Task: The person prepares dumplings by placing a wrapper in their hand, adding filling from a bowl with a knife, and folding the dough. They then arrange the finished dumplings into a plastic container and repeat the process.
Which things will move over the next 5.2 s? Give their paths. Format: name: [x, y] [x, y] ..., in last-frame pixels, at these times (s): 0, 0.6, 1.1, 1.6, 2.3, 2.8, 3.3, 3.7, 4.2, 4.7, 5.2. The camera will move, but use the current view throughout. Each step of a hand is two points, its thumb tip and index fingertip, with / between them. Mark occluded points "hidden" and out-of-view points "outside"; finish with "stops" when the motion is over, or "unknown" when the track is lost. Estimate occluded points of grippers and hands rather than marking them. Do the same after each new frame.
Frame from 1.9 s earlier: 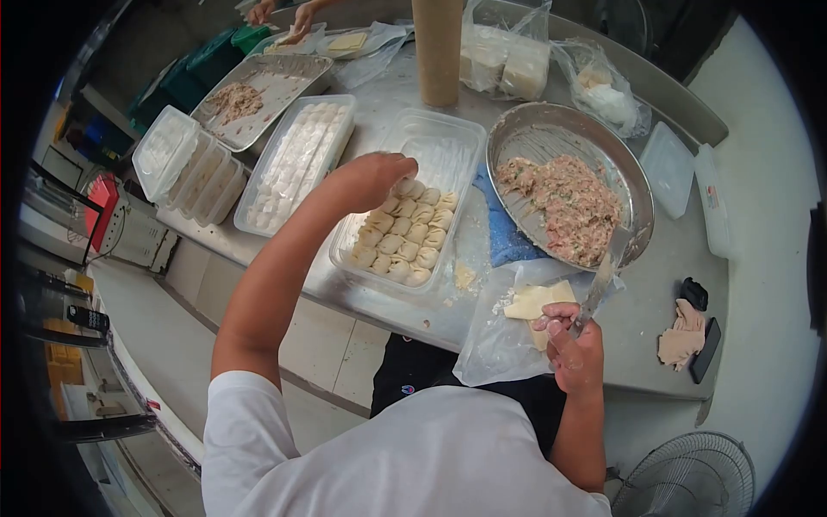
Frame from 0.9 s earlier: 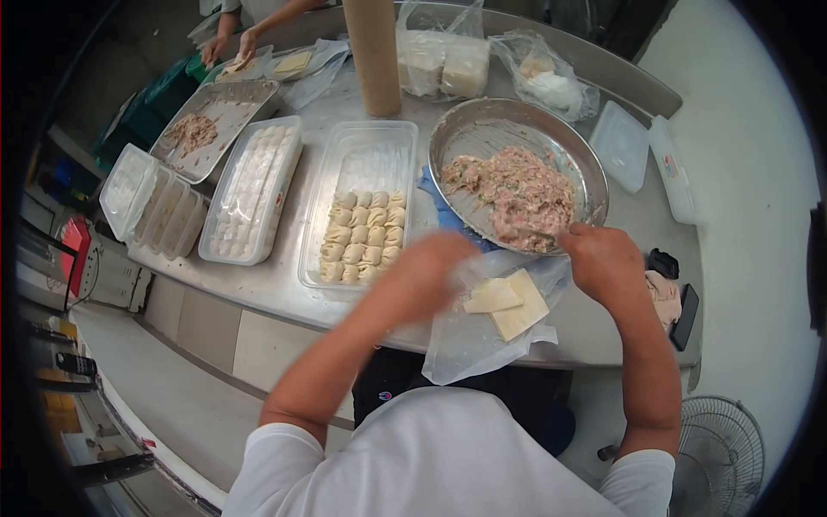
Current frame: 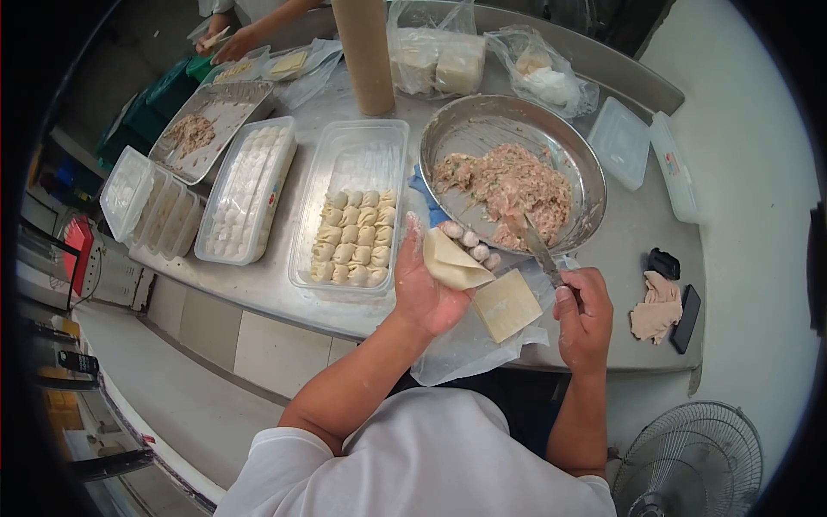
metal knife: [548, 262] [497, 274] [500, 267] [517, 229] [544, 220] [489, 252] [516, 293] [544, 256] [539, 245] [561, 244] [548, 242]
dumpling wrapper: [454, 260] [465, 243] [458, 242] [440, 230] [442, 231] [444, 236] [468, 270] [481, 271] [382, 181] [387, 178] [390, 188]
dumpling wrapper: hidden hidden hidden hidden hidden hidden hidden hidden hidden [503, 306] [521, 299]
left hand: [409, 214]/[460, 212] [428, 208]/[468, 200] [428, 204]/[463, 200] [396, 194]/[435, 182] [407, 198]/[440, 189] [417, 194]/[452, 189] [468, 274]/[469, 256] [499, 258]/[513, 252] [386, 184]/[386, 173] [383, 181]/[394, 166] [495, 330]/[515, 312]
right hand: [563, 288]/[562, 275] [538, 304]/[532, 286] [542, 307]/[535, 285] [565, 263]/[555, 244] [585, 253]/[576, 234] [532, 288]/[522, 264] [565, 319]/[554, 300] [488, 288]/[487, 280] [499, 296]/[496, 277] [566, 294]/[564, 276] [585, 249]/[581, 250]

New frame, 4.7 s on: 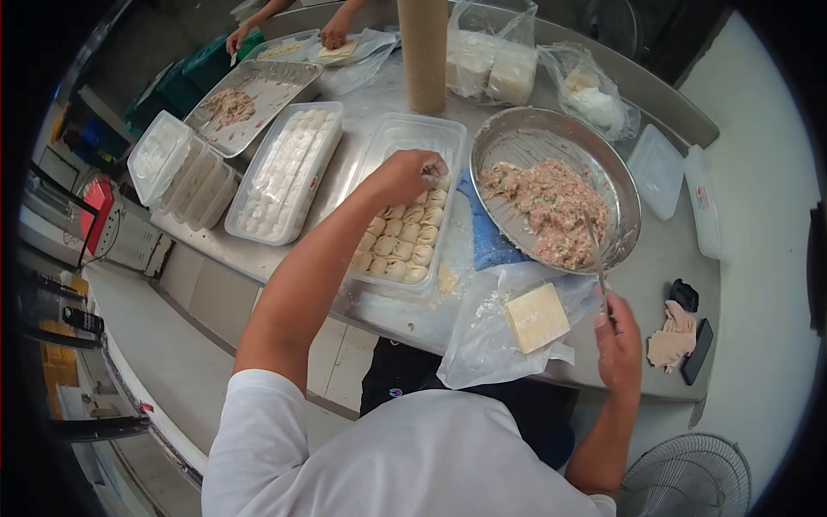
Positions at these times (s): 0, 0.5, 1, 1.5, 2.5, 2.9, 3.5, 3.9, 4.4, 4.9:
metal knife: [598, 265] [587, 262] [595, 269] [589, 262] [583, 238] [554, 253] [560, 244] [559, 250] [550, 283] [591, 282]
dumpling wrapper: [536, 318] [554, 314] [553, 314] [465, 236] [488, 230] [497, 232] [498, 234] [492, 232] [504, 255] [507, 260]
left hand: [431, 180]/[443, 167] [526, 341]/[547, 325] [530, 339]/[537, 328] [428, 214]/[463, 193] [458, 195]/[492, 187] [469, 194]/[504, 188] [473, 195]/[504, 194] [472, 192]/[501, 189] [524, 272]/[522, 233] [541, 253]/[547, 260]
right hand: [598, 313]/[597, 296] [621, 272]/[616, 273] [622, 273]/[619, 269] [613, 268]/[609, 258] [618, 258]/[612, 246] [596, 288]/[589, 270] [602, 281]/[594, 264] [610, 286]/[602, 267] [592, 321]/[583, 296] [535, 311]/[539, 299]

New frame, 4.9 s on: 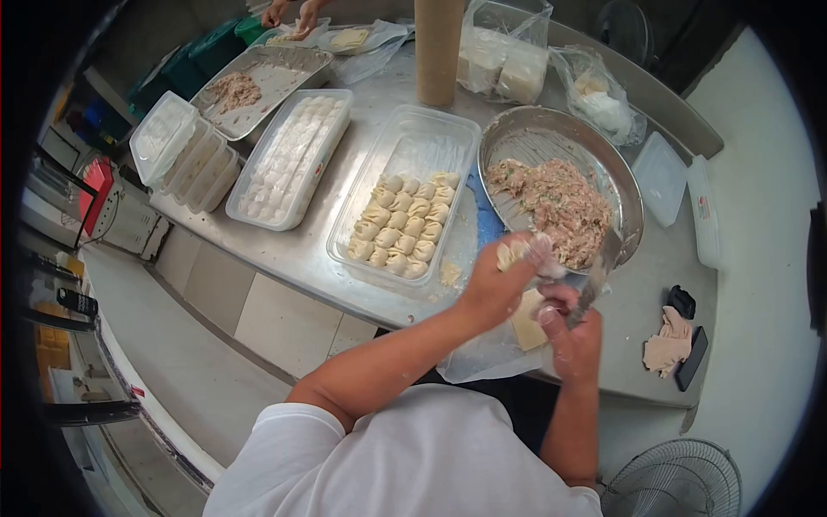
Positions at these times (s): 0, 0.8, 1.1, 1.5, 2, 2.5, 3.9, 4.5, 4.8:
metal knife: [594, 282] [601, 287] [598, 282] [596, 252] [597, 268] [596, 264] [552, 262] [605, 284] [613, 268]
dumpling wrapper: [513, 255] [435, 168] [433, 175] stops
dumpling wrapper: [529, 323] [529, 323] [529, 323] [553, 314] [538, 290] [486, 239] [517, 232] [511, 257] [537, 276]
left hand: [548, 250]/[552, 257] [431, 170]/[441, 159] [421, 176]/[438, 164] [527, 342]/[553, 319] [534, 277]/[541, 272] [469, 214]/[497, 207] [472, 202]/[497, 193] [535, 261]/[528, 246] [550, 271]/[556, 251]
right hand: [538, 307]/[543, 296] [560, 320]/[560, 309] [579, 324]/[581, 310] [632, 277]/[626, 266] [615, 285]/[612, 272] [622, 273]/[621, 270] [588, 302]/[588, 282] [572, 319]/[575, 309] [549, 292]/[546, 278]

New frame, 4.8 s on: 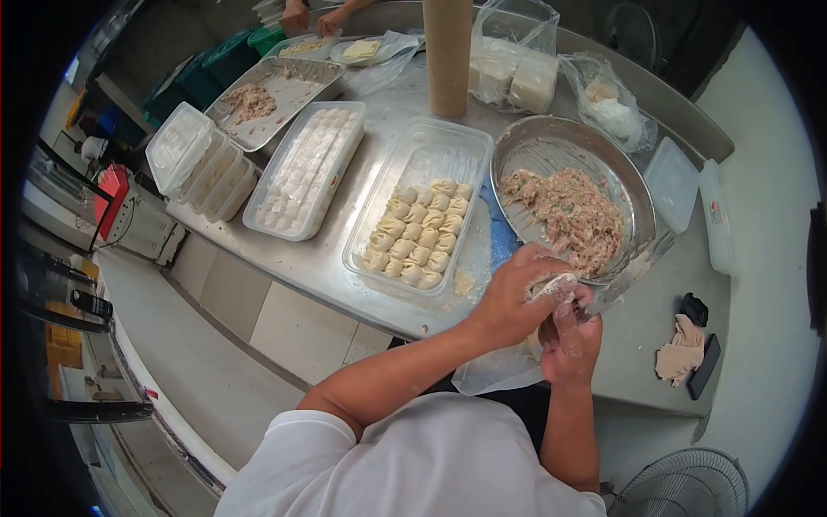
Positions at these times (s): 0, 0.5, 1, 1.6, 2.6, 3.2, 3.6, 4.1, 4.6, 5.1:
metal knife: [623, 278] [590, 264] [610, 283] [601, 276] [589, 271] [598, 277] [589, 271] [563, 265] [581, 282] [611, 271]
dumpling wrapper: [548, 287] [444, 191] [432, 178] stops
dumpling wrapper: [551, 328] [551, 328] [551, 328] [565, 322] [491, 259] [505, 254] [496, 252] [525, 236] [506, 256] [546, 288]
left hand: [561, 282]/[567, 261] [442, 197]/[451, 182] [414, 179]/[442, 170] [539, 349]/[553, 333] [459, 240]/[494, 223] [477, 224]/[508, 219] [466, 220]/[496, 214] [481, 216]/[513, 204] [526, 268]/[520, 253] [542, 289]/[553, 269]
right hand: [559, 303]/[557, 288] [538, 316]/[546, 288] [603, 329]/[601, 313] [630, 284]/[627, 282] [610, 281]/[611, 279] [629, 295]/[618, 280] [623, 291]/[616, 277] [599, 306]/[595, 283] [614, 329]/[614, 308] [556, 289]/[553, 276]

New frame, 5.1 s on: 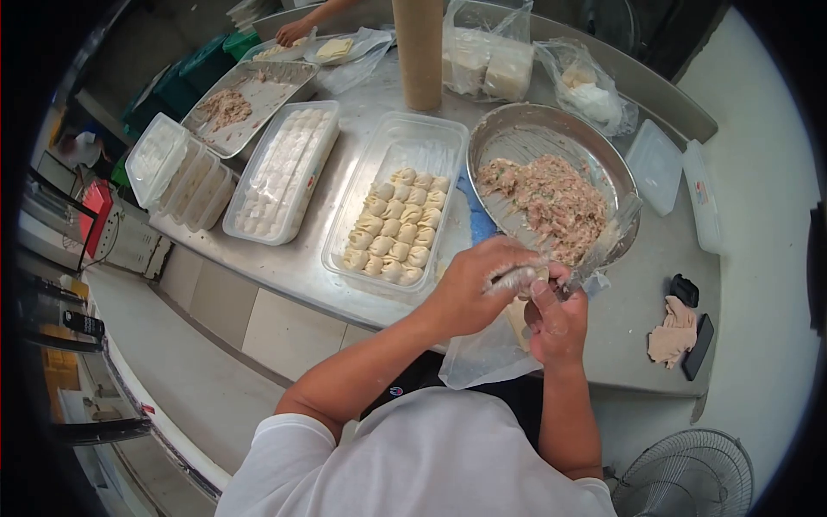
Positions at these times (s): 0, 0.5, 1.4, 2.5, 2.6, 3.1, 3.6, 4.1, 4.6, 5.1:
metal knife: [594, 256] [589, 266] [597, 241] [609, 263] [613, 265] [543, 277] [547, 260] [579, 216] [530, 264] [540, 292]
dumpling wrapper: [527, 278] [389, 167] hidden [388, 177] stops
dumpling wrapper: [519, 321] [519, 321] [519, 321] [543, 304] [538, 274] [493, 236] [491, 234] [465, 213] [491, 226] [502, 266]
left hand: [524, 279]/[534, 257] [379, 168]/[398, 156] [416, 177]/[436, 168] [548, 303]/[555, 288] [525, 253]/[542, 249] [473, 205]/[505, 203] [472, 205]/[495, 199] [444, 188]/[471, 184] [470, 191]/[499, 189] [510, 271]/[507, 242]
right hand: [539, 277]/[535, 264] [544, 303]/[545, 290] [631, 267]/[624, 253] [622, 276]/[621, 269] [624, 281]/[624, 271] [583, 309]/[578, 290] [585, 297]/[577, 271] [612, 234]/[605, 222] [562, 288]/[553, 265] [580, 319]/[571, 300]

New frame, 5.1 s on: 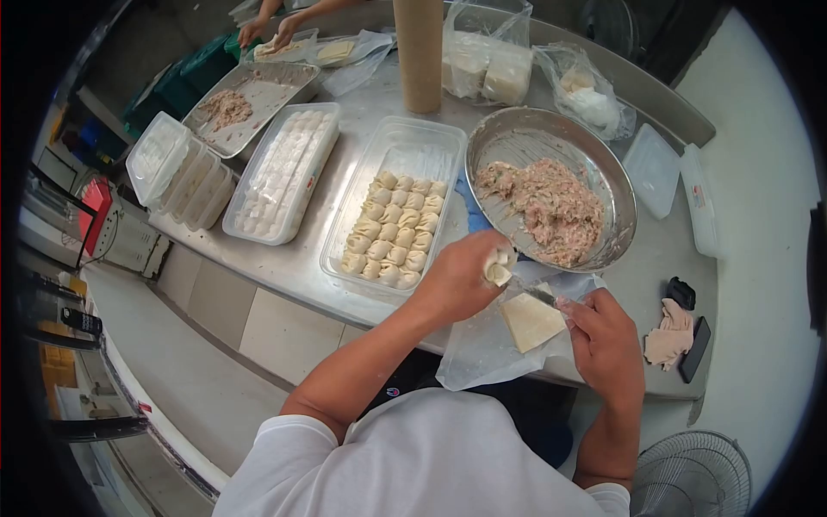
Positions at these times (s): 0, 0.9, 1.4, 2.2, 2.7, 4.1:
metal knife: [536, 293] [576, 251] [593, 276] [559, 256] [563, 256] [568, 270]
dumpling wrapper: [499, 268] [492, 254] [440, 170] stops
dumpling wrapper: [532, 321] [532, 321] [532, 321] [549, 314] [548, 314] [535, 302]
left hand: [507, 273]/[504, 244] [490, 259]/[499, 243] [433, 174]/[445, 160] [524, 340]/[540, 323] [523, 341]/[534, 330] [527, 288]/[523, 281]
right hand: [576, 320]/[567, 301] [533, 295]/[527, 277] [574, 319]/[573, 307] [597, 271]/[588, 264] [589, 268]/[587, 257] [545, 304]/[561, 280]

